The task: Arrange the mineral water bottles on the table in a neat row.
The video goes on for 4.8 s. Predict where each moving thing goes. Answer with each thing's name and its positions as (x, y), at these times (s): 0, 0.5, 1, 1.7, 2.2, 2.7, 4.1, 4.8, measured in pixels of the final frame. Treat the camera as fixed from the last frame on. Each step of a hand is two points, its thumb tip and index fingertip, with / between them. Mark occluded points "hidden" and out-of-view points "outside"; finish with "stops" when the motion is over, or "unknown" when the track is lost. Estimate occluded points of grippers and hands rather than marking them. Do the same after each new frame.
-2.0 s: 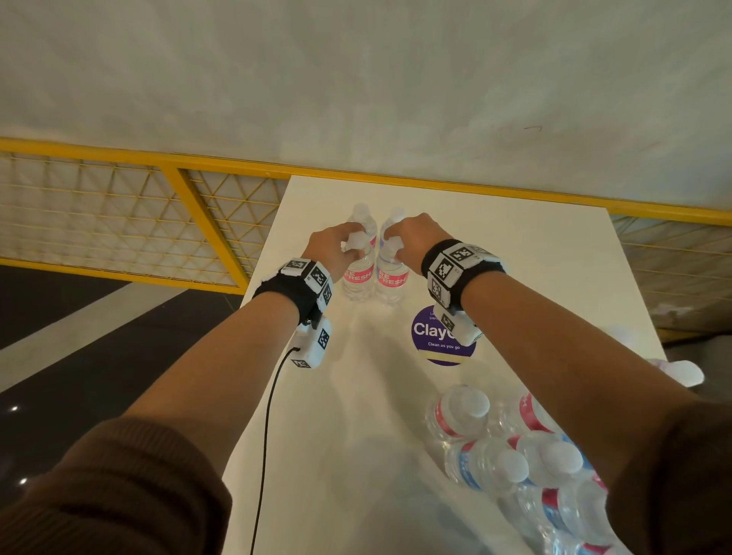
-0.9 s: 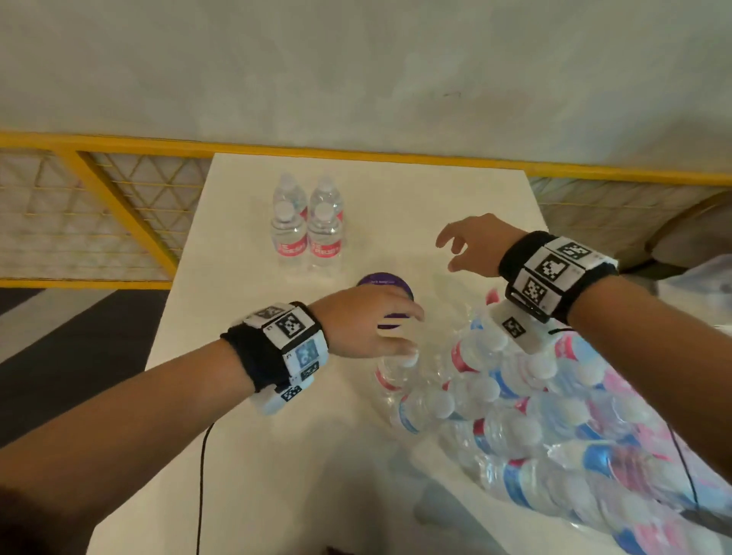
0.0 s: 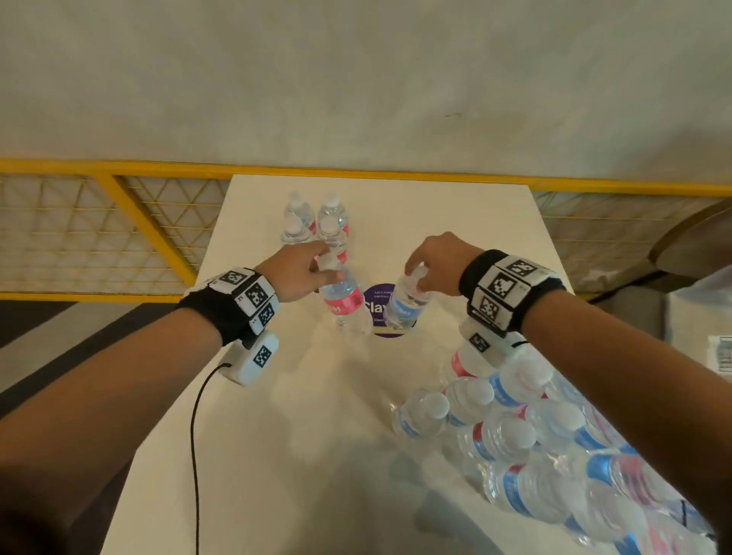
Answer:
clear water bottle with pink and blue label: (342, 294) (312, 295) (314, 301) (345, 291) (371, 251) (368, 236) (366, 230) (370, 222)
clear water bottle with pink and blue label: (406, 301) (359, 290) (362, 293) (391, 285) (408, 245) (394, 230) (395, 230) (399, 224)
left hand: (343, 275)/(330, 267) (321, 278)/(306, 258) (326, 286)/(316, 273) (348, 274)/(346, 262) (372, 230)/(370, 227) (369, 215)/(365, 211) (370, 205)/(365, 209) (478, 240)/(484, 213)
right hand: (416, 277)/(407, 270) (348, 276)/(351, 264) (367, 269)/(358, 268) (400, 254)/(401, 251) (413, 223)/(410, 218) (398, 208)/(388, 200) (400, 210)/(401, 200) (497, 221)/(493, 207)

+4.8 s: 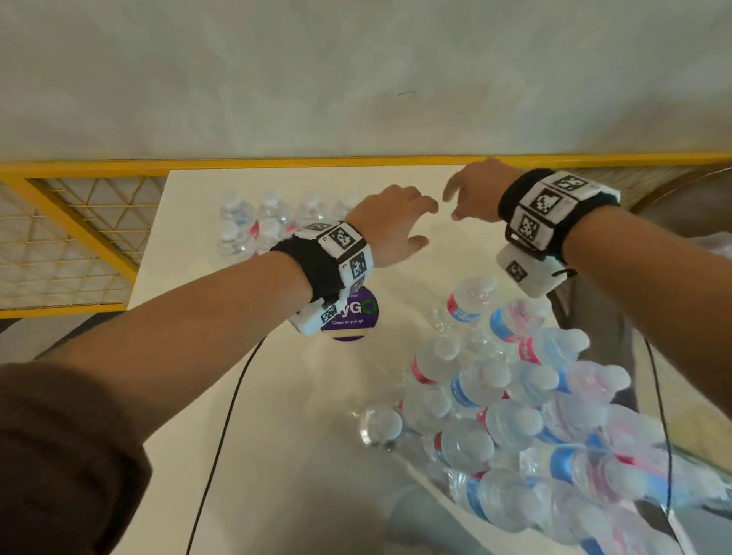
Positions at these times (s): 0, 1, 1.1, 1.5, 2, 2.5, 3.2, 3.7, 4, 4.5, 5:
clear water bottle with pink and blue label: (467, 302) (467, 302) (467, 302) (424, 340) (372, 290) (329, 281) (318, 260) (315, 255) stops
clear water bottle with pink and blue label: (515, 320) (476, 302) (473, 298) (477, 295) (444, 284) (398, 274) (361, 262) (349, 253) stops
left hand: (428, 236)/(434, 205) (422, 274)/(431, 247) (424, 304)/(441, 271) (394, 351)/(413, 313) (377, 286)/(367, 238) (335, 268)/(324, 238) (311, 238)/(302, 237) (316, 234)/(311, 224) (316, 235)/(311, 224) (359, 236)/(357, 204) (449, 375)/(457, 345)
right hand: (449, 213)/(446, 197) (475, 282)/(477, 271) (472, 279)/(474, 268) (478, 273)/(480, 263) (442, 261)/(446, 251) (390, 252)/(399, 237) (355, 238)/(357, 230) (346, 228)/(344, 218) (347, 228)/(336, 218) (386, 230)/(376, 205) (487, 403)/(494, 372)

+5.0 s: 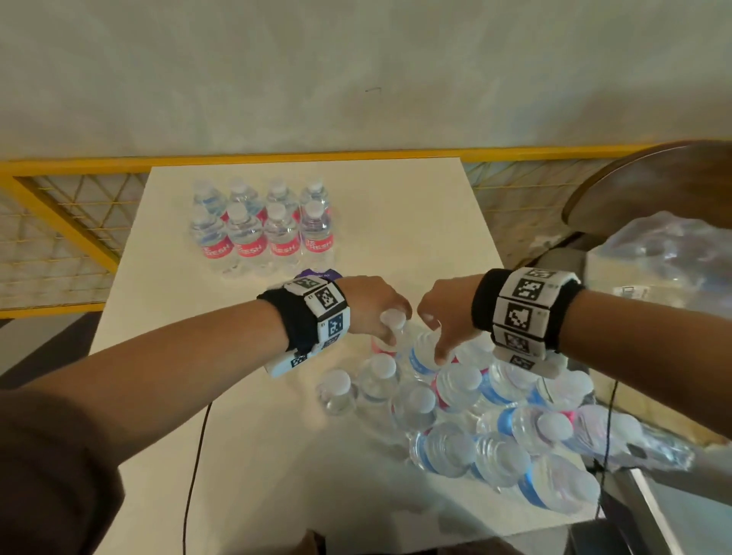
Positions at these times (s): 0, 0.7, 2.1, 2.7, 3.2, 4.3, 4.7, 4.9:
clear water bottle with pink and blue label: (390, 332) (269, 299) (258, 297) (210, 282) (194, 280) (184, 275) stops
clear water bottle with pink and blue label: (428, 352) (342, 290) (340, 284) (301, 282) (267, 284) (224, 271) stops
left hand: (399, 340)/(410, 315) (266, 289)/(270, 273) (260, 269)/(267, 265) (204, 265)/(226, 250) (195, 265)/(194, 254) (183, 258)/(193, 248) stops
right hand: (431, 362)/(442, 337) (351, 269)/(333, 272) (348, 258)/(331, 257) (300, 255)/(302, 250) (268, 265)/(277, 258) (225, 259)/(230, 240) (229, 254)/(222, 234) (231, 253)/(224, 236)

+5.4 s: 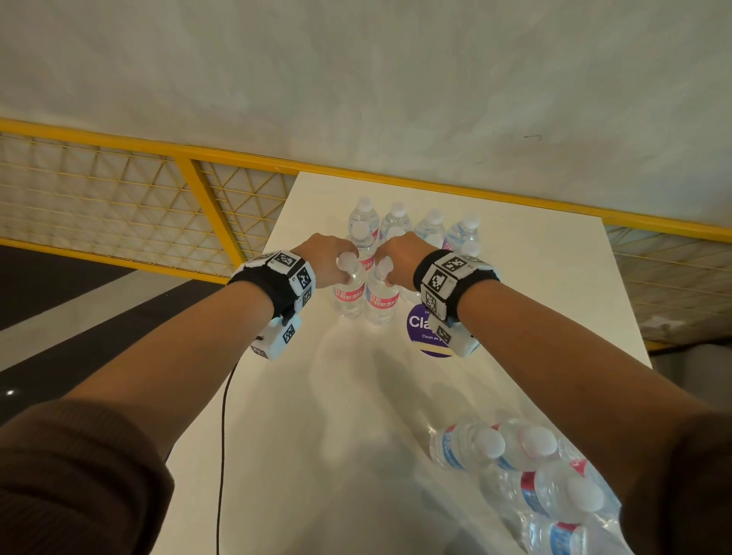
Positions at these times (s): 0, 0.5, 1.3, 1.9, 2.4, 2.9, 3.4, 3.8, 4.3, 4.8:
clear water bottle with pink and blue label: (465, 446) (465, 446) (421, 322) (433, 321) (438, 317) (427, 309) stops
clear water bottle with pink and blue label: (526, 446) (526, 446) (475, 339) (471, 329) (471, 327) (470, 323) (465, 319) (458, 309) stops
left hand: (351, 278)/(352, 258) (502, 414)/(506, 369) (433, 310)/(426, 285) (438, 301)/(455, 292) (440, 293)/(436, 301) (436, 276)/(443, 273) (434, 286)/(426, 277) (418, 275)/(416, 278) (426, 274)/(423, 272) (427, 274)/(421, 276)
right hand: (386, 281)/(376, 257) (514, 404)/(510, 386) (483, 321)/(479, 307) (471, 313)/(479, 295) (478, 304)/(481, 293) (478, 295)/(478, 289) (476, 302)/(470, 291) (465, 288)/(463, 280) (465, 278)/(465, 280) (465, 281)/(459, 273)

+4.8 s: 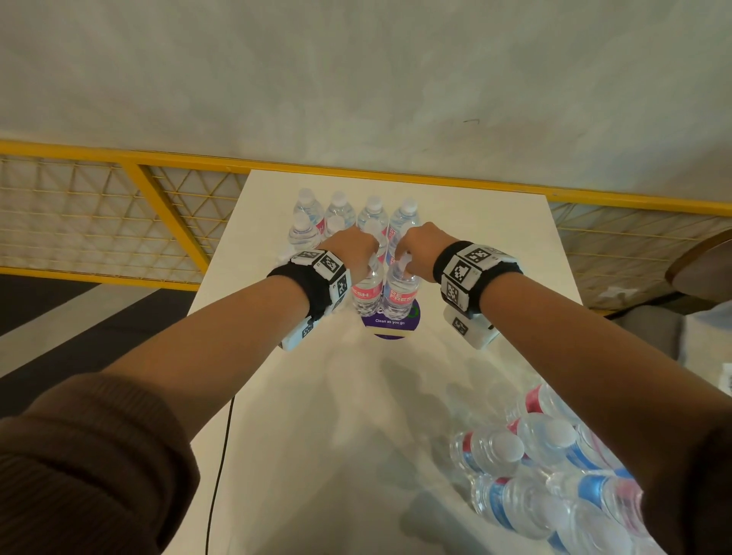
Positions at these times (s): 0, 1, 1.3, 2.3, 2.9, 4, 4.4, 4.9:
clear water bottle with pink and blue label: (367, 287) (372, 273) stops
clear water bottle with pink and blue label: hidden (572, 404) (562, 400) (281, 315) (271, 311) (276, 313) stops
clear water bottle with pink and blue label: hidden (727, 429) (720, 419) (312, 356) (253, 338) (253, 343) stops
left hand: (366, 259)/(361, 261) (563, 406)/(603, 379) (563, 399)/(573, 383) (284, 300)/(282, 282) (268, 301)/(284, 278) (287, 298)/(290, 272) (286, 297)/(293, 273) (286, 297)/(296, 274)
right hand: (403, 262)/(398, 256) (596, 373)/(604, 352) (601, 367)/(602, 350) (348, 301)/(356, 289) (324, 299)/(327, 279) (329, 291)/(315, 281) (331, 287)/(315, 277) (329, 286)/(316, 272)

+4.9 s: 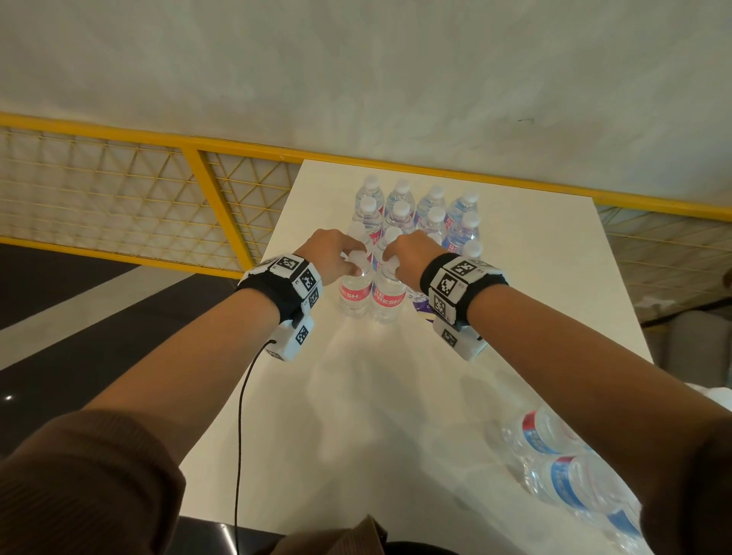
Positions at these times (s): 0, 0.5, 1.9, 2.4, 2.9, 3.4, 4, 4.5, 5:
clear water bottle with pink and blue label: (356, 285) (355, 285) (362, 267) hidden hidden hidden hidden hidden hidden
clear water bottle with pink and blue label: (389, 291) (398, 287) (495, 327) stops
clear water bottle with pink and blue label: (546, 431) (546, 431) (441, 319) (431, 314) (428, 313) (426, 310) (425, 302) stops
clear water bottle with pink and blue label: hidden hidden (506, 344) (488, 331) (484, 329) (483, 329) (459, 308) stops
left hand: (358, 273)/(365, 252) (358, 275)/(359, 246) (453, 316)/(459, 291) (455, 302)/(425, 285) (451, 297)/(427, 285) (449, 293)/(427, 280) (438, 287)/(432, 284) (441, 282)/(426, 277) (446, 290)/(430, 273)
right hand: (400, 264)/(384, 252) (402, 268)/(394, 243) (513, 328)/(520, 322) (493, 309)/(509, 302) (488, 312)/(504, 302) (487, 317)/(496, 302) (473, 290)/(473, 282) (468, 283)/(466, 276) (463, 286)/(466, 272)

